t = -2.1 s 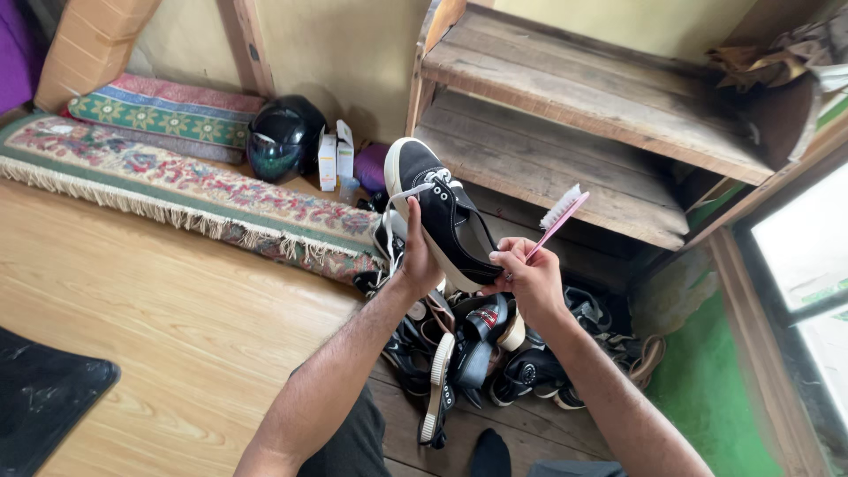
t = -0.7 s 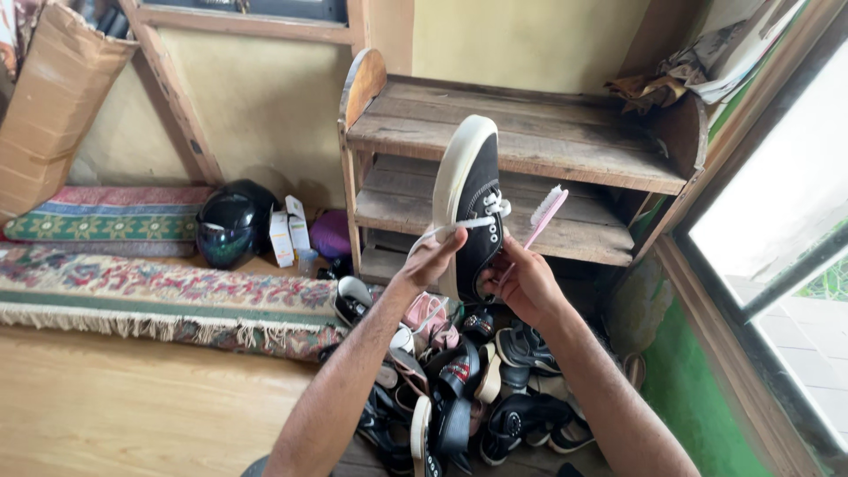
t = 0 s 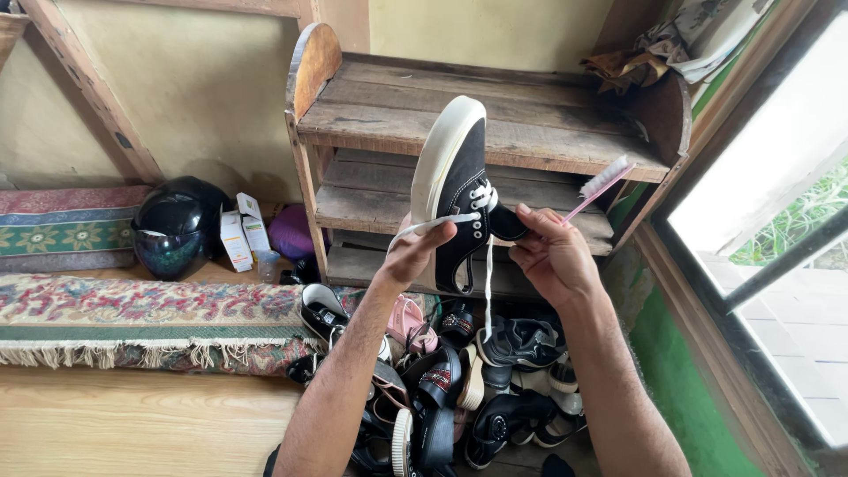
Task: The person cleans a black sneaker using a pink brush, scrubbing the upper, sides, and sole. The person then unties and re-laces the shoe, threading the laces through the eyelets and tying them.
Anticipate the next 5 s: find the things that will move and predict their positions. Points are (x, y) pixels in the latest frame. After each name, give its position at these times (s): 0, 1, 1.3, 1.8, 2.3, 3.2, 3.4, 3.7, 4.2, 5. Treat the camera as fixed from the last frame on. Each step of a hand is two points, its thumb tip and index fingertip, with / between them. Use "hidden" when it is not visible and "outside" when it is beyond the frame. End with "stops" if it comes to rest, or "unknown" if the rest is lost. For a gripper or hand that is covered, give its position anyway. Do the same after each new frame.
black sneaker with white sole and laces: (457, 192) (479, 179) (465, 228) (486, 244) (520, 217) (529, 209) (514, 215) (488, 215) (467, 199) (450, 194)
pink brush with white bristles: (595, 191) (615, 162) (645, 169) (658, 180) (682, 191) (684, 189) (680, 189) (607, 183) (554, 199) (556, 203)
left hand: (451, 234)/(452, 225) (477, 230)/(448, 164) (450, 243)/(444, 218) (458, 223)/(473, 230) (446, 182)/(444, 223) (493, 221)/(488, 234) (491, 214)/(505, 218) (470, 201)/(485, 210) (458, 196)/(481, 200) (441, 194)/(456, 184)
right hand: (526, 206)/(547, 224) (550, 196)/(569, 224) (564, 200)/(567, 217) (562, 192)/(590, 223) (591, 185)/(613, 217) (590, 190)/(613, 219) (586, 194)/(610, 222) (545, 214)/(569, 239) (487, 240)/(522, 249) (494, 239)/(518, 254)

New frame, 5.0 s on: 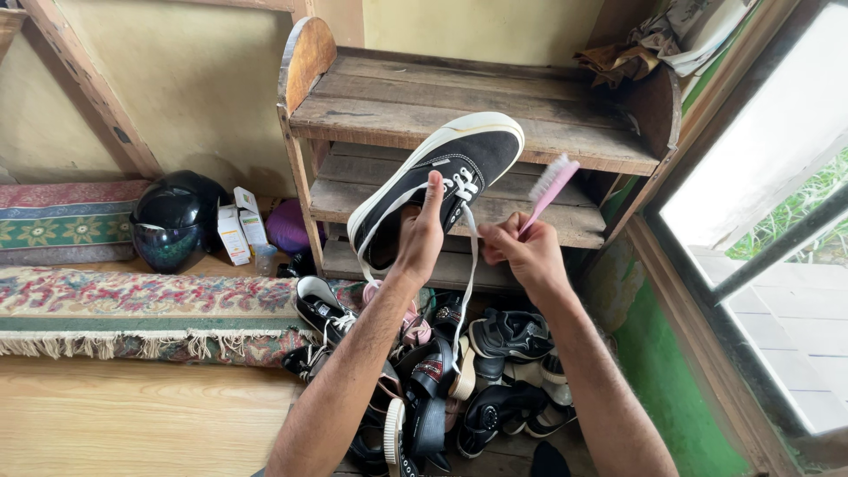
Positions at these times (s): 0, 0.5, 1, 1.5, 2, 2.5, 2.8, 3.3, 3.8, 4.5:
black sneaker with white sole and laces: (441, 183) (436, 190) (451, 189) (451, 186) (428, 193) (459, 189) (450, 189) (459, 190) (460, 154) (446, 155)
pink brush with white bristles: (547, 192) (496, 188) (496, 183) (516, 172) (537, 184) (478, 186) (522, 181) (529, 174) (522, 195) (492, 236)
left hand: (432, 182)/(448, 173) (446, 192)/(463, 228) (452, 191)/(474, 203) (456, 193)/(479, 202) (474, 226)/(468, 211) (480, 220)/(451, 257) (474, 219)/(461, 249) (458, 204)/(430, 231) (397, 157)/(433, 150) (381, 157)/(424, 148)
right hand: (485, 228)/(509, 243) (503, 210)/(498, 234) (505, 206)/(501, 233) (531, 198)/(520, 229) (549, 200)/(546, 234) (497, 203)/(499, 236) (536, 200)/(534, 228) (543, 196)/(535, 230) (540, 209)/(540, 237) (521, 241)/(520, 256)

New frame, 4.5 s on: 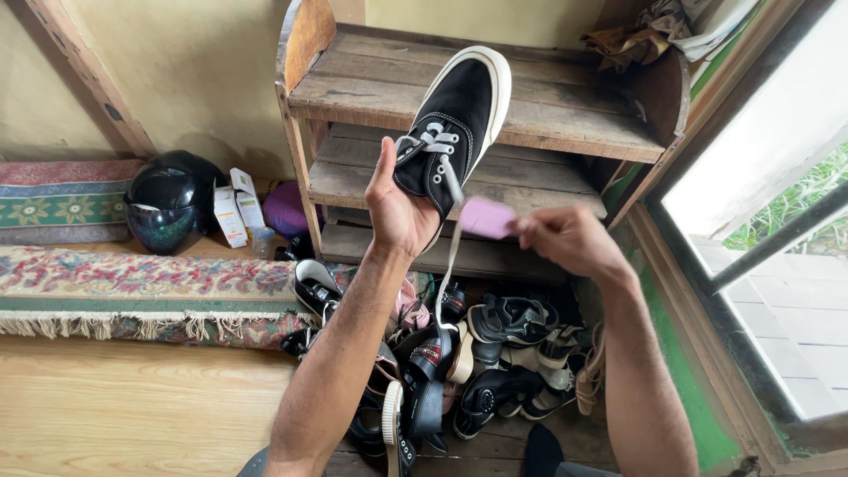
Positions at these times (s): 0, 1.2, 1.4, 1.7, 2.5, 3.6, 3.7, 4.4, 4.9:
black sneaker with white sole and laces: (448, 135) (468, 161) (451, 151) (457, 137) (420, 132) (380, 121) (377, 118) (383, 128) (399, 131)
pink brush with white bristles: (494, 220) (544, 150) (494, 199) (529, 178) (522, 170) (462, 205) (462, 208) (455, 226) (464, 230)
left hand: (381, 137)/(426, 128) (447, 162)/(478, 179) (418, 148)/(450, 146) (380, 132)/(436, 125) (378, 136)/(409, 124) (351, 130)/(371, 114) (347, 130)/(367, 117) (351, 137)/(370, 121) (364, 137)/(385, 122)
right hand: (524, 226)/(522, 241) (561, 174)/(549, 195) (519, 216)/(521, 236) (552, 192)/(543, 208) (541, 188)/(530, 196) (478, 209)/(475, 211) (473, 212)/(471, 217) (482, 223)/(484, 216) (488, 228)/(487, 221)

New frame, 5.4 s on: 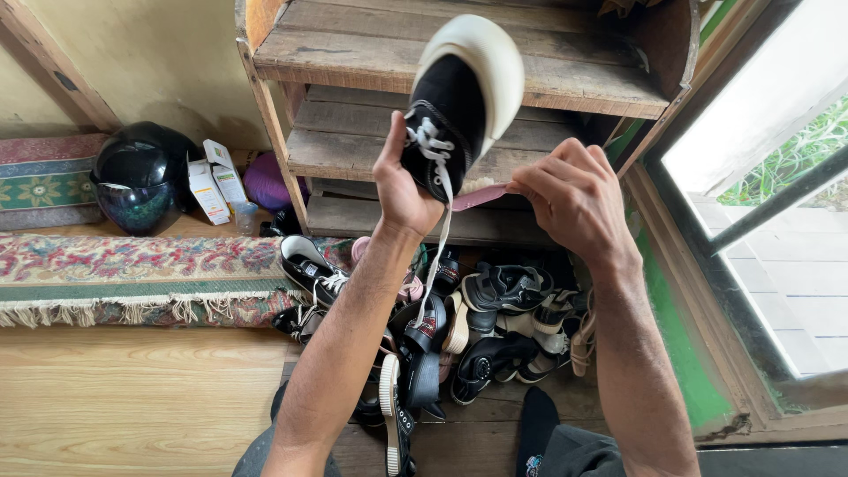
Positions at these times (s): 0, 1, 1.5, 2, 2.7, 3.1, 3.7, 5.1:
black sneaker with white sole and laces: (457, 109) (429, 158) (409, 146) (412, 146) (443, 183) (452, 257) (441, 249) (444, 224)
pink brush with white bristles: (485, 193) (465, 164) (559, 123) (485, 153) (593, 122) (510, 139) (504, 201) (524, 190)
left hand: (394, 118)/(438, 106) (519, 206)/(502, 171) (478, 174)/(470, 158) (485, 205)/(470, 156) (483, 207)/(469, 196) (486, 244)/(465, 230) (464, 229)/(469, 217) (475, 216)/(470, 214)
right hand: (510, 186)/(516, 183) (498, 178)/(494, 178) (574, 142)/(578, 151) (505, 170)/(504, 176) (537, 159)/(561, 183) (511, 175)/(508, 197) (517, 196)/(530, 200) (541, 192)/(563, 221)

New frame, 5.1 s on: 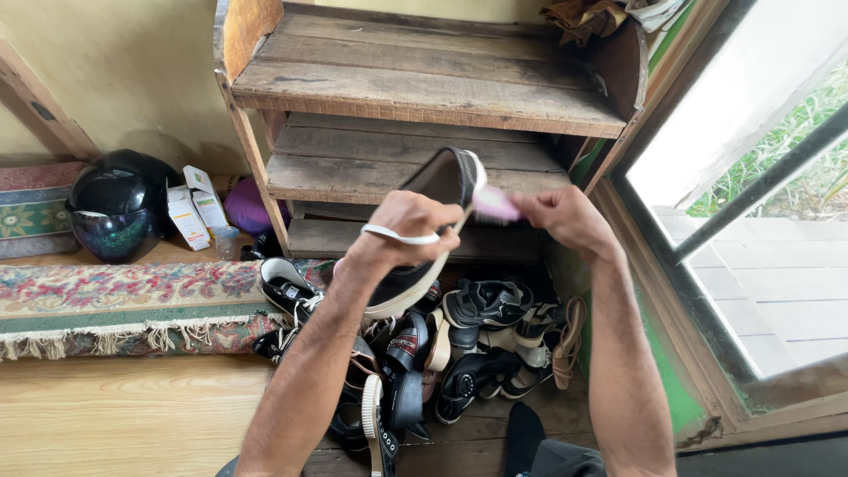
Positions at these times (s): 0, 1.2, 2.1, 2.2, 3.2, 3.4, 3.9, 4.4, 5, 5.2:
black sneaker with white sole and laces: (421, 238) (420, 240) (412, 251) (414, 252) (421, 254) (423, 257) (411, 263) (408, 268) (420, 218) (410, 204)
pink brush with white bristles: (498, 204) (489, 172) (449, 247) (452, 240) (486, 179) (461, 231) (492, 187) (501, 189) (476, 181) (467, 183)
left hand: (451, 230)/(446, 228) (448, 222)/(436, 221) (441, 181)/(426, 207) (444, 186)/(429, 213) (435, 179)/(428, 214) (435, 172)/(439, 201) (452, 219)/(433, 228) (445, 257)/(438, 246) (418, 162)/(414, 179) (396, 146)/(396, 171)
right hand: (514, 206)/(536, 232) (503, 189)/(503, 212) (475, 244)/(473, 243) (476, 239)/(473, 237) (506, 193)/(507, 197) (485, 230)/(484, 231) (510, 201)/(512, 213) (515, 196)/(522, 214) (463, 224)/(469, 229) (451, 246)/(456, 228)

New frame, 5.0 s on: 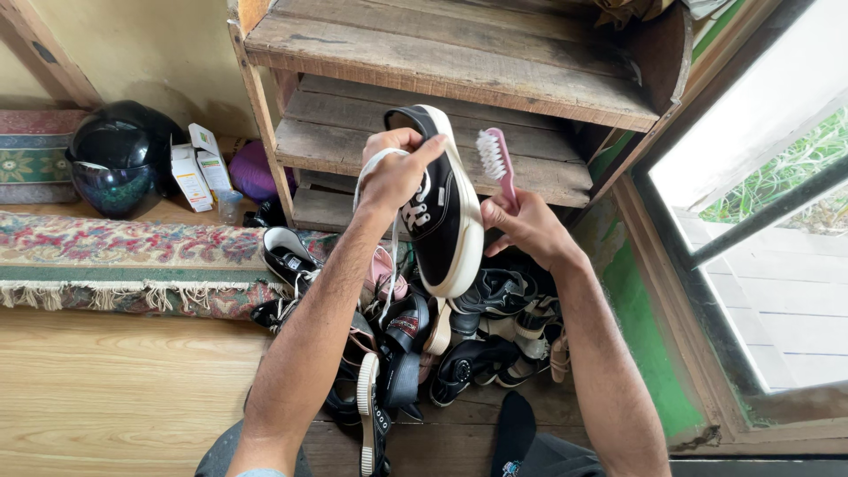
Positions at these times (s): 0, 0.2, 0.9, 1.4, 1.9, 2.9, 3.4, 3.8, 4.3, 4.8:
black sneaker with white sole and laces: (437, 199) (429, 183) (498, 132) (559, 101) (523, 141) (473, 172) (455, 125) (469, 134) (467, 105) (459, 94)
pink brush with white bristles: (500, 164) (491, 165) (602, 131) (688, 122) (670, 114) (577, 122) (472, 206) (562, 124) (479, 211) (464, 202)
left hand: (441, 138)/(434, 157) (420, 119)/(416, 146) (425, 130)/(431, 129) (410, 224)/(390, 244) (457, 149)/(435, 134) (458, 149)/(467, 155) (408, 120)/(426, 122) (434, 124)/(445, 129) (400, 107)/(431, 104) (398, 103)/(427, 101)
right hand: (483, 209)/(485, 214) (470, 230)/(473, 212) (538, 176)/(573, 182) (604, 155)/(640, 168) (590, 163)/(631, 173) (580, 156)/(583, 181) (495, 214)/(505, 224) (555, 153)/(551, 175) (501, 222)/(501, 223) (477, 222)/(473, 227)

